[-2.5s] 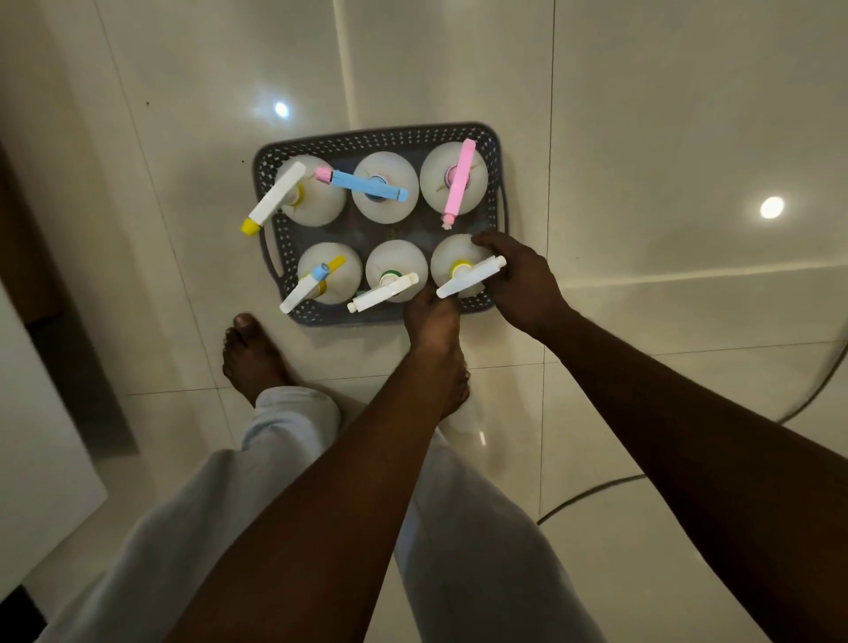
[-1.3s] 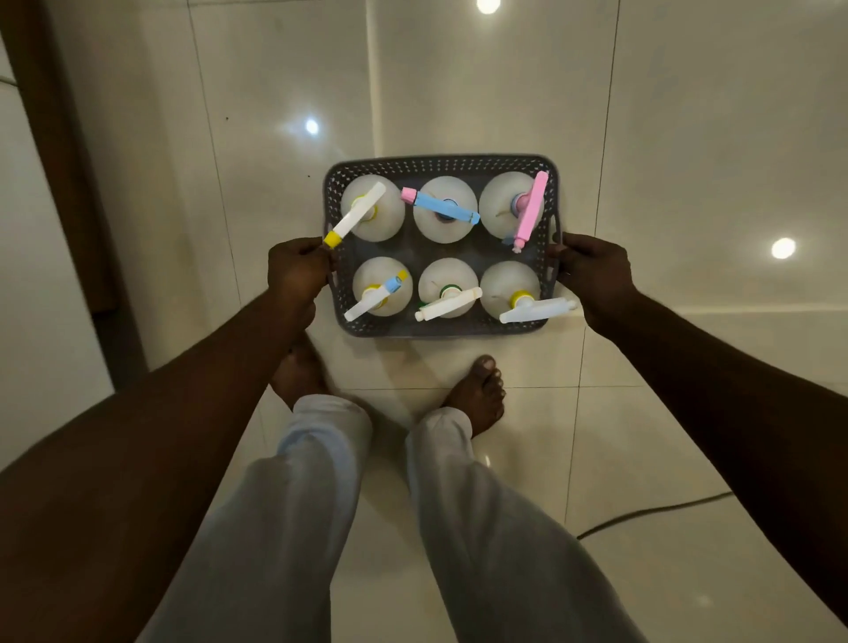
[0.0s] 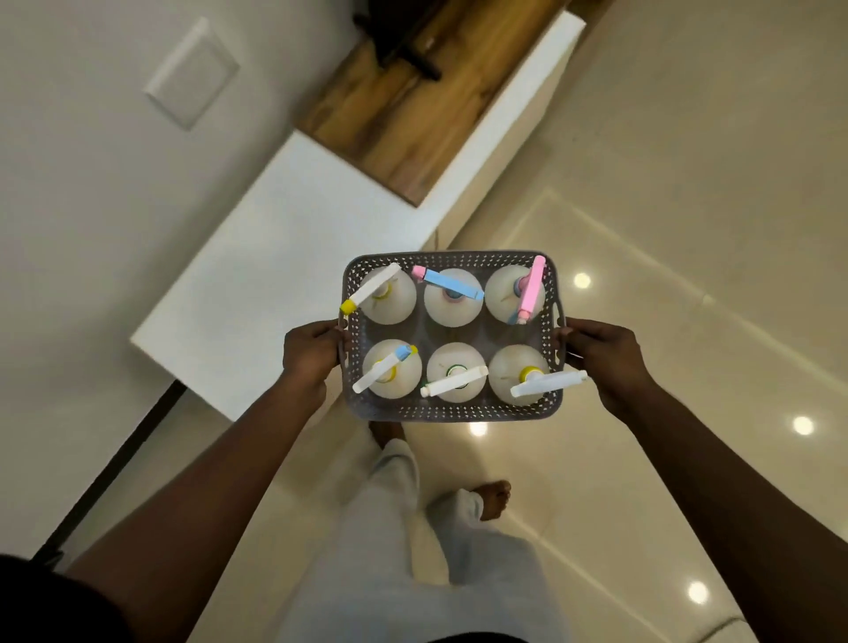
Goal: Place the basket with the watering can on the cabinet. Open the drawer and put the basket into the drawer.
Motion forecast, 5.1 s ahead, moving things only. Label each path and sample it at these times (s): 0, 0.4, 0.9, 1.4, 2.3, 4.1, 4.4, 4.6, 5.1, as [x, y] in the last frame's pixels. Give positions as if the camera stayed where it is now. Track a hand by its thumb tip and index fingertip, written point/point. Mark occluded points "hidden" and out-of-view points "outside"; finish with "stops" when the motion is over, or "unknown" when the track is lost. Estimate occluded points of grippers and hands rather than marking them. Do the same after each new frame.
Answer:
gray perforated basket of spray bottles: [452, 337] [359, 299] [319, 283] [301, 278] stops
white cabinet drawer: hidden hidden hidden hidden hidden [359, 346] [381, 348] [393, 358] [420, 376]
spray bottle with white nozzle and yellow collar: [521, 375] [439, 309] [384, 263] [359, 252] stops
left hand: [343, 338]/[357, 332] [253, 343]/[259, 329] [247, 348]/[246, 338] [241, 345]/[244, 338] [249, 348]/[246, 340] [286, 418]/[298, 398] [419, 434]/[416, 432] [341, 489]/[335, 495] [400, 527]/[391, 533]
right hand: [566, 340]/[556, 331] [457, 255]/[452, 249] [377, 212]/[366, 209] [344, 208]/[340, 207] [348, 213]/[343, 212] [431, 250]/[431, 249] [458, 267]/[469, 250] [485, 286]/[486, 281] [540, 325]/[546, 326]

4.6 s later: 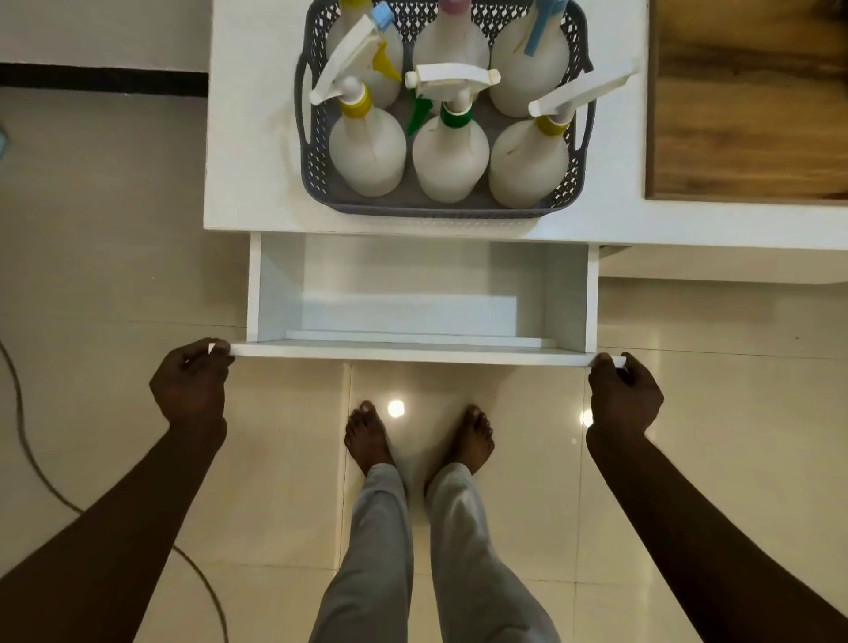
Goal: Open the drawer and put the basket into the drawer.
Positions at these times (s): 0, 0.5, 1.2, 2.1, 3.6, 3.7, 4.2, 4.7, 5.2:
gray perforated basket of spray bottles: [444, 113] [444, 113] [444, 113] [447, 111] [417, 354] [417, 352] [422, 342] stops
white cabinet drawer: [421, 300] [420, 347] [421, 359] stops
spray bottle with white nozzle and yellow collar: [533, 156] [533, 156] [533, 156] [533, 156] [487, 398] [484, 392] [479, 379] [477, 373] [475, 372]
left hand: [217, 347]/[205, 346] [225, 450]/[213, 442] [209, 330]/[188, 305] [307, 131]/[314, 119] [301, 378]/[306, 359] [309, 371]/[315, 354] [330, 361]/[332, 349] [329, 360]/[334, 351] [327, 368]/[328, 351]
right hand: [598, 357]/[605, 353] [592, 461]/[599, 472] [627, 347]/[641, 325] [591, 138]/[586, 122] [532, 388]/[528, 361] [528, 389]/[523, 359] [517, 375]/[515, 351] [511, 368]/[508, 347] [517, 377]/[516, 353]

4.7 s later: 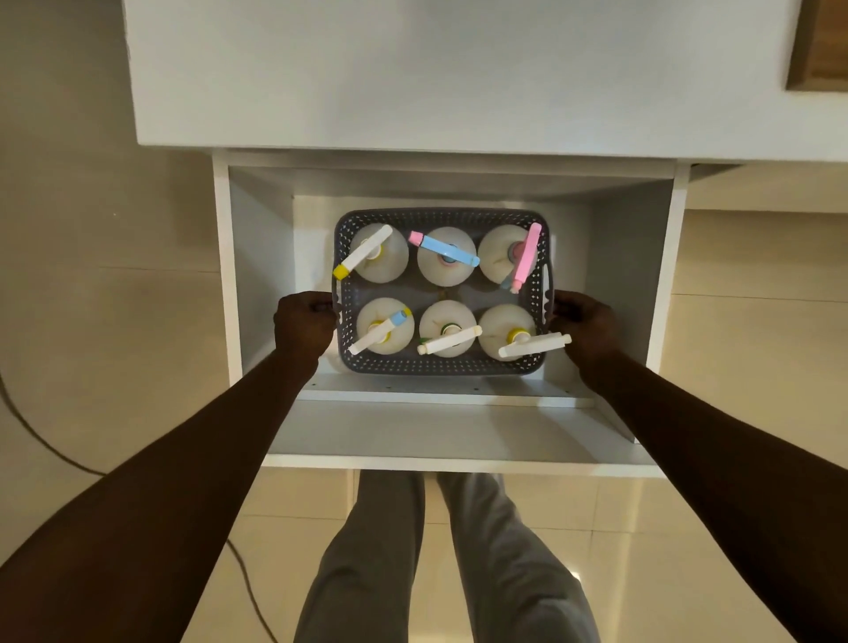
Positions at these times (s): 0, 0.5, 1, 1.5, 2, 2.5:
white cabinet drawer: [449, 316] [449, 316] [449, 316] [442, 309] [443, 271] [445, 219]
left hand: [330, 317]/[336, 306] [328, 326]/[328, 306] [217, 422]/[197, 391] [212, 456]/[204, 444] [202, 380]/[195, 371] [193, 264]/[186, 262]
right hand: [552, 326]/[548, 300] [559, 336]/[557, 306] [648, 437]/[656, 406] [658, 462]/[654, 458] [673, 387]/[672, 392] [694, 277]/[697, 273]

